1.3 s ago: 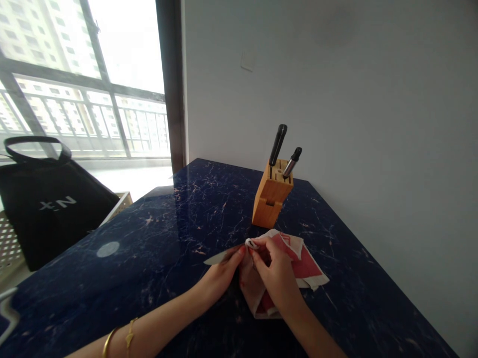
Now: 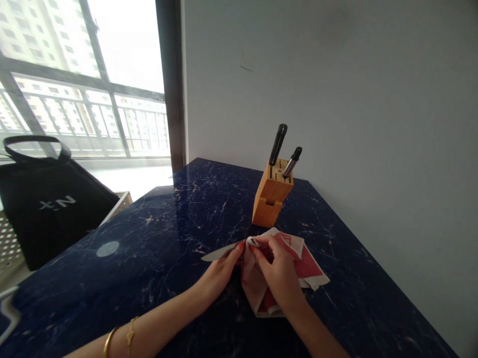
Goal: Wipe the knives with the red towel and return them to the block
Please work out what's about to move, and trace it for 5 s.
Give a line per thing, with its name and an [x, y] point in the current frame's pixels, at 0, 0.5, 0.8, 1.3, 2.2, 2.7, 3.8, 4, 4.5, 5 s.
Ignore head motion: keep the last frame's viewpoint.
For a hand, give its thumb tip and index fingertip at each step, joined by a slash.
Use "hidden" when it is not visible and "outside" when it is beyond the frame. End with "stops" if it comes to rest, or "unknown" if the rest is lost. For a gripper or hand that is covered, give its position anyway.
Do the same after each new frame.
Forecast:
left hand: [243, 244]/[252, 241] [244, 249]/[253, 242] [247, 250]/[255, 242] [247, 250]/[256, 244] [242, 243]/[253, 242] [244, 247]/[252, 242] [244, 247]/[254, 243] [245, 248]/[254, 241] stops
right hand: [255, 245]/[252, 241] [253, 246]/[251, 243] [258, 242]/[257, 241] [255, 246]/[254, 245] [262, 240]/[260, 239] [256, 244]/[254, 243] [268, 236]/[266, 237] [269, 235]/[267, 236] [255, 246]/[253, 245] [254, 247]/[252, 245]

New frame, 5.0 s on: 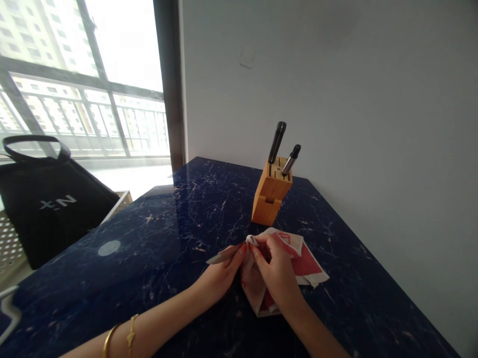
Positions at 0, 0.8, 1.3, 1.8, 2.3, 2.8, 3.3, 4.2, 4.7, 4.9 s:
small black-handled knife: [241, 247] [240, 239] [243, 248] [240, 245] [240, 243] [238, 240] [239, 242] [239, 242] [236, 238] [236, 237]
left hand: [246, 248]/[254, 245] [242, 239]/[255, 238] [249, 250]/[257, 242] [244, 245]/[252, 240] [243, 243]/[253, 240] [239, 239]/[252, 239] [242, 242]/[251, 237] [242, 243]/[251, 238] [236, 238]/[251, 236] [235, 237]/[251, 237]
right hand: [254, 244]/[252, 243] [266, 235]/[264, 233] [255, 243]/[251, 238] [255, 244]/[250, 236] [263, 237]/[260, 231] [280, 226]/[277, 223] [263, 237]/[261, 234] [258, 242]/[255, 238] [275, 229]/[276, 224] [275, 228]/[276, 224]

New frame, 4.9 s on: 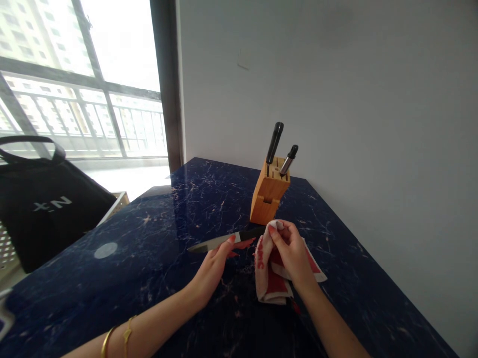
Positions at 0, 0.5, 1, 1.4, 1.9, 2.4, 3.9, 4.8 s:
small black-handled knife: [234, 238] [235, 237] [235, 231] [229, 231] [223, 228] [228, 235] [235, 246] [238, 246]
left hand: [233, 237]/[249, 237] [235, 236]/[251, 245] [231, 227]/[242, 227] [225, 226]/[236, 231] [221, 225]/[228, 223] [231, 231]/[238, 229] [246, 246]/[250, 247] [247, 246]/[253, 250]
right hand: [273, 227]/[274, 223] [274, 228]/[274, 225] [270, 232]/[271, 225] [266, 236]/[267, 229] [270, 232]/[284, 218] [264, 236]/[267, 230] [250, 247]/[251, 243] [252, 244]/[254, 243]

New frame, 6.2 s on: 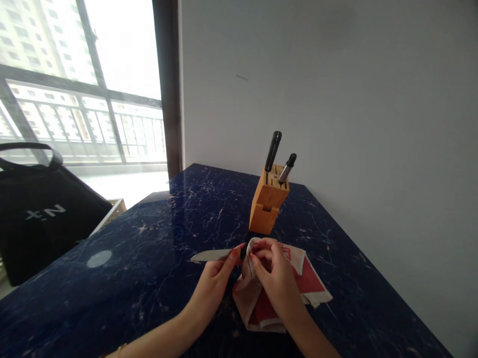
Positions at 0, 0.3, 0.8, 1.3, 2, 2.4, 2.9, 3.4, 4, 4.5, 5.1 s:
small black-handled knife: [234, 253] [237, 254] [234, 251] [236, 255] [236, 255] [234, 250] [233, 249] [228, 246] [237, 256] [233, 247] [239, 242]
left hand: [240, 251]/[249, 246] [242, 254]/[248, 248] [240, 250]/[249, 246] [244, 255]/[250, 246] [243, 253]/[249, 245] [239, 248]/[246, 241] [235, 244]/[245, 241] [229, 242]/[241, 241] [243, 256]/[250, 246] [233, 242]/[242, 239] [229, 240]/[248, 244]
right hand: [254, 254]/[255, 246] [254, 254]/[256, 250] [257, 252]/[258, 249] [249, 261]/[250, 251] [256, 252]/[254, 251] [264, 247]/[264, 242] [268, 243]/[267, 243] [269, 244]/[271, 245] [253, 256]/[253, 257] [265, 246]/[265, 248] [274, 238]/[270, 234]

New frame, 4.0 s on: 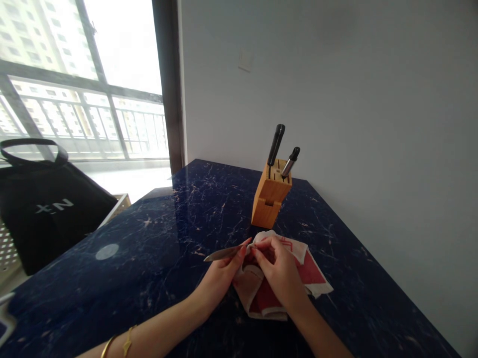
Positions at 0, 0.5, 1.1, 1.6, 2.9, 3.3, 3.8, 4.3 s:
small black-handled knife: [240, 249] [236, 240] [241, 235] [354, 157] [290, 180] stops
red towel with white border: [279, 276] [278, 278] [274, 279] [277, 273] [274, 271] [273, 271] [271, 270] [272, 252]
left hand: [246, 248]/[252, 239] [236, 235]/[244, 233] [232, 232]/[251, 237] [254, 269]/[254, 291] [253, 286]/[246, 302] [253, 282]/[242, 299] [253, 283]/[240, 299] [241, 261]/[238, 264]
right hand: [256, 248]/[256, 249] [267, 239]/[267, 241] [276, 231]/[272, 227] [424, 131]/[394, 139] [287, 216]/[285, 209] [275, 235]/[271, 243] [275, 262]/[271, 261] [295, 252]/[288, 248]

